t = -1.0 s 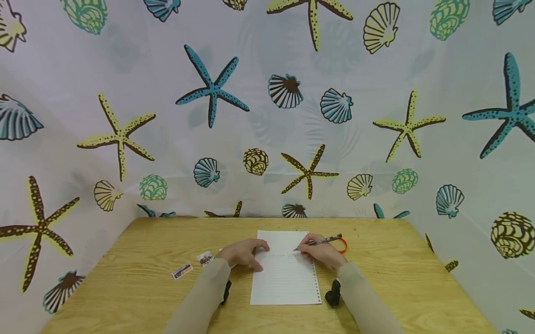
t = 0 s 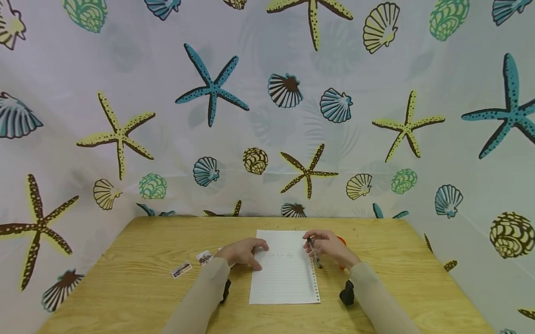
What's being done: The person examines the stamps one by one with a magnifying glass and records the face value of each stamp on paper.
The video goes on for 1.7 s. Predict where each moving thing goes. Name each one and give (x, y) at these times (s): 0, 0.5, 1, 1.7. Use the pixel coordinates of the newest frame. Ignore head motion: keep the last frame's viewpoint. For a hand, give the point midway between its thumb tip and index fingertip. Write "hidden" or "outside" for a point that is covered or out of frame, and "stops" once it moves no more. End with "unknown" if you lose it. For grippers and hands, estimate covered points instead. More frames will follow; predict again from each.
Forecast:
black pen: (313, 251) (319, 258) (322, 259) hidden

